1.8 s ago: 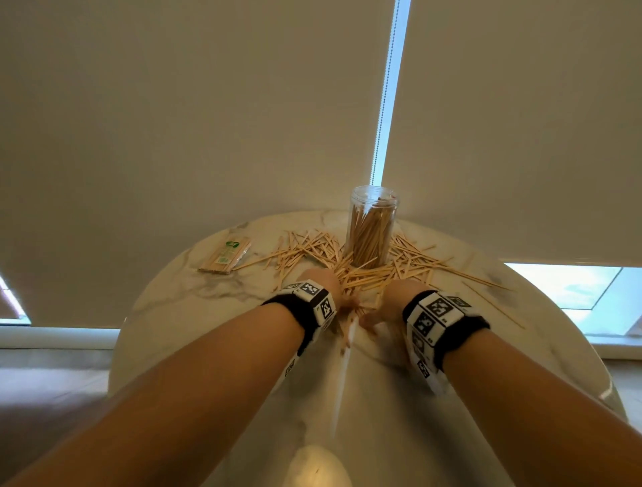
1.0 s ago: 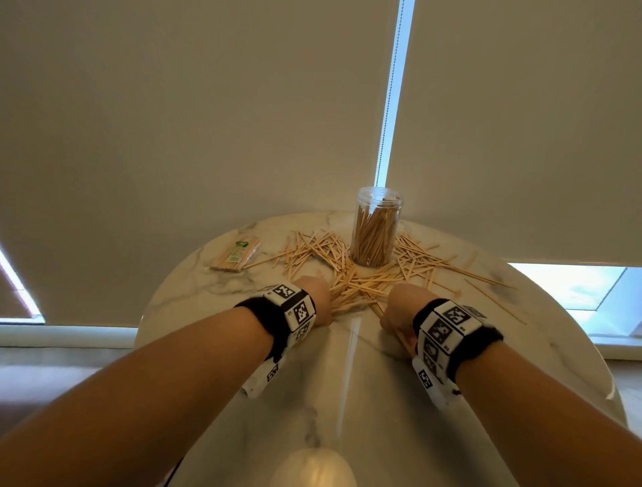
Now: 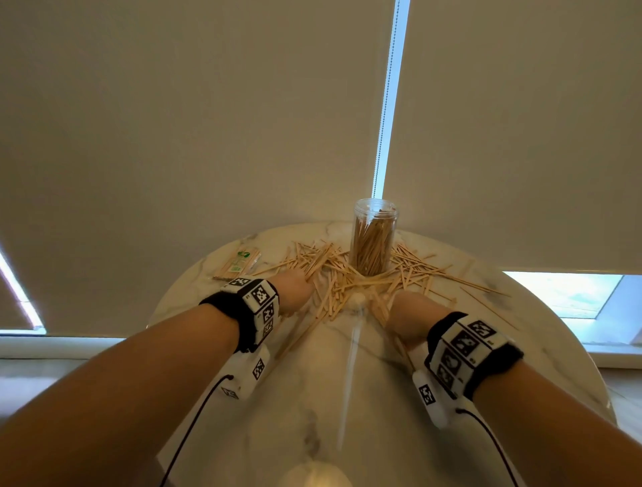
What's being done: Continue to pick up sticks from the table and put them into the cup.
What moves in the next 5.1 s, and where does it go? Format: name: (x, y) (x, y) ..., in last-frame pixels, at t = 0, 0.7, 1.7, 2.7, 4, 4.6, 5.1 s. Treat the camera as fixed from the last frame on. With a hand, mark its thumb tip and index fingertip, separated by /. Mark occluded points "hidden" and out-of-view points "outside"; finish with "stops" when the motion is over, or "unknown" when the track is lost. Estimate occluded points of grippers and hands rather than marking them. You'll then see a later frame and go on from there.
bunch of wooden sticks: (307, 281) (332, 265) (337, 234) (276, 242) (334, 231) (355, 250) (372, 219)
left hand: (310, 284)/(306, 297) (340, 255)/(351, 259) (350, 229)/(348, 249) (272, 222)/(281, 233) (353, 232)/(347, 250) (375, 271)/(372, 252) (308, 161)/(317, 177)
right hand: (391, 324)/(393, 325) (338, 258)/(335, 264) (346, 183)/(342, 182) (365, 250)/(365, 265) (340, 208)/(369, 169) (355, 226)/(367, 250) (397, 203)/(407, 234)

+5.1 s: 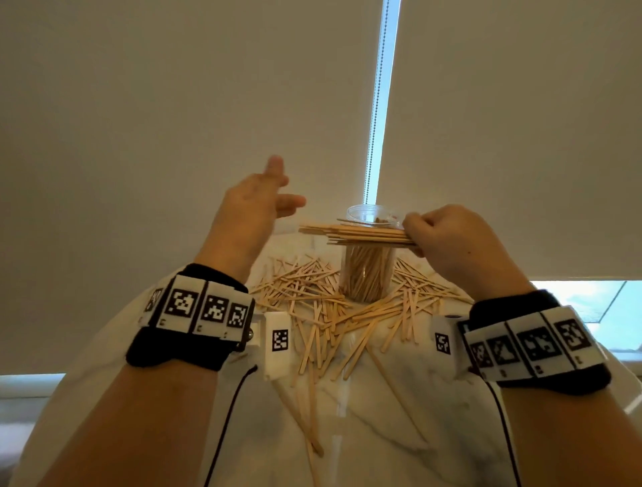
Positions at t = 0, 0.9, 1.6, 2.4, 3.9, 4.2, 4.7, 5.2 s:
bunch of wooden sticks: (371, 235) (353, 236) (372, 238) (363, 242) (372, 237) (370, 240) (374, 246) (375, 250)
left hand: (276, 154)/(292, 178) (352, 192)/(323, 189) (376, 207)/(375, 234) (314, 190)/(367, 215) (393, 248)/(346, 209) stops
right hand: (406, 212)/(419, 255) (374, 203)/(382, 247) (396, 180)/(393, 228) (390, 203)/(391, 242) (365, 218)/(362, 220) (360, 214)/(363, 211) (373, 216)/(366, 218) (371, 216)/(367, 217)

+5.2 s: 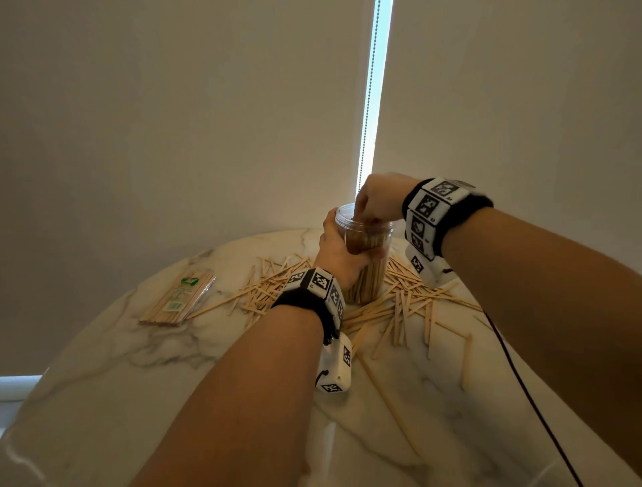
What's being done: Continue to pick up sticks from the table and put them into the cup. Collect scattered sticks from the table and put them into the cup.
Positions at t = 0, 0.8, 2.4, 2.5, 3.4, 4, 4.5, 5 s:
bunch of wooden sticks: hidden hidden hidden (228, 298) hidden hidden (276, 386) (357, 374)
left hand: (382, 252)/(334, 209) (327, 411)/(261, 413) unknown
right hand: (362, 216)/(358, 216) (364, 363)/(409, 343) unknown

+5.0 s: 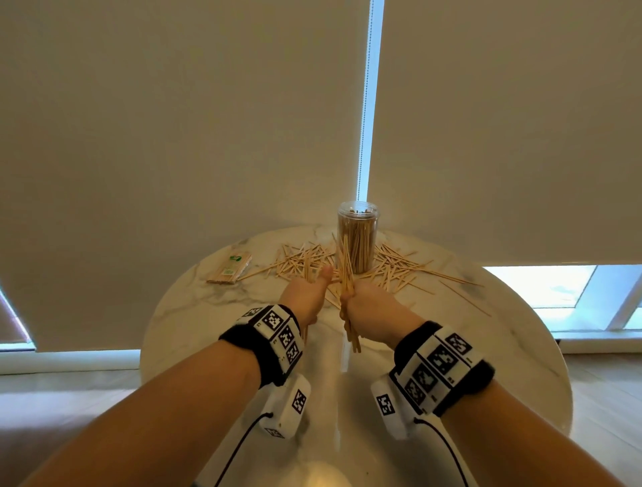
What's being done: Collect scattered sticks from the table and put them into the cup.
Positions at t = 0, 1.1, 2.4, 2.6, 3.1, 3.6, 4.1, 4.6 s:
bunch of wooden sticks: (347, 293) (322, 264) (333, 276) (314, 265) (317, 256) (329, 280) (342, 282) (337, 273)
left hand: (330, 263)/(321, 288) (328, 260)/(346, 275) (358, 262)/(348, 276) (314, 233)/(325, 248) (336, 250)/(349, 264) (307, 245)/(329, 256) (334, 233)/(341, 270) (333, 246)/(333, 264)
right hand: (345, 305)/(343, 316) (327, 297)/(323, 278) (324, 214)/(319, 222) (321, 267)/(337, 251) (324, 275)/(323, 287) (335, 293)/(345, 305) (354, 292)/(365, 304) (338, 264)/(357, 283)

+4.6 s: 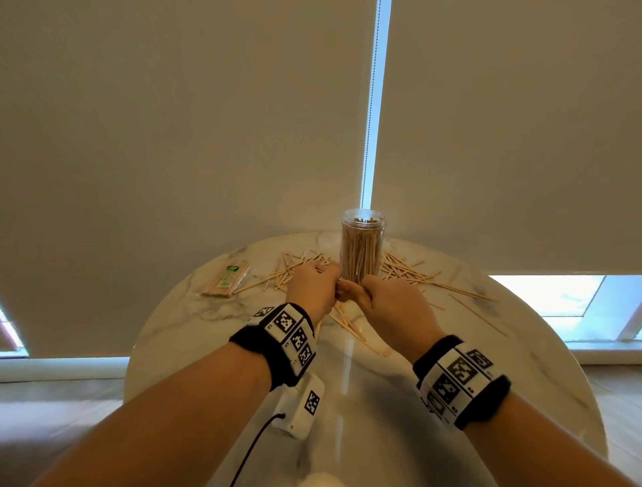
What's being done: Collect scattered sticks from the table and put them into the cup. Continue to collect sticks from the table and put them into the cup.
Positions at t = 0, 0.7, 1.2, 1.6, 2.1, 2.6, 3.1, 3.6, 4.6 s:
bunch of wooden sticks: (342, 291) (379, 200) (360, 224) (361, 235) (362, 236) hidden hidden hidden hidden
left hand: (337, 260)/(338, 280) (339, 236)/(327, 219) (377, 243)/(348, 215) (376, 244)/(347, 214) (376, 244)/(345, 213) (330, 276)/(313, 276) (322, 300)/(315, 296) (310, 317)/(304, 315) (337, 296)/(345, 315)
right hand: (344, 283)/(364, 302) (379, 192)/(399, 215) (350, 216)/(367, 212) (357, 217)/(351, 222) (355, 215)/(355, 220) (373, 303)/(406, 318) (356, 321)/(363, 318) (377, 332)/(380, 328) (357, 255)/(358, 263)

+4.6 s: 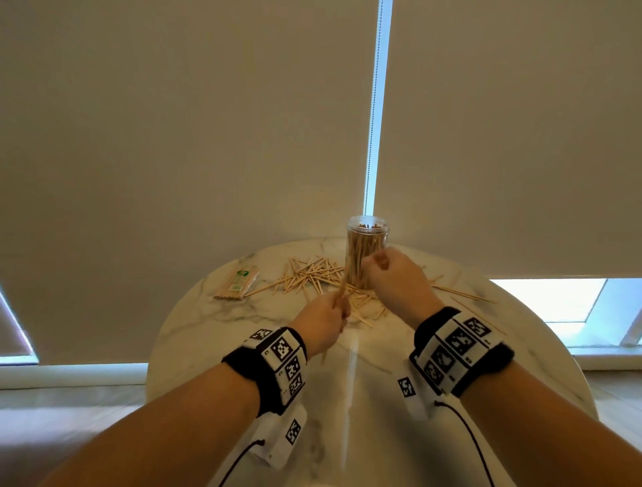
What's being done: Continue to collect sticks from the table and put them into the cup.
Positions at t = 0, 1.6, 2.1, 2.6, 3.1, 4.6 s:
bunch of wooden sticks: (339, 299) (313, 302) (307, 294) (325, 269) (332, 242) (347, 231)
left hand: (345, 295)/(352, 313) (310, 286)/(301, 285) (314, 277)/(305, 290) (335, 249)/(337, 260) (334, 223)/(344, 227) (355, 210)/(355, 213)
right hand: (363, 257)/(364, 265) (398, 296)/(403, 295) (410, 318)/(415, 320) (390, 286)/(387, 286) (339, 242)/(337, 236) (353, 241)/(353, 250)

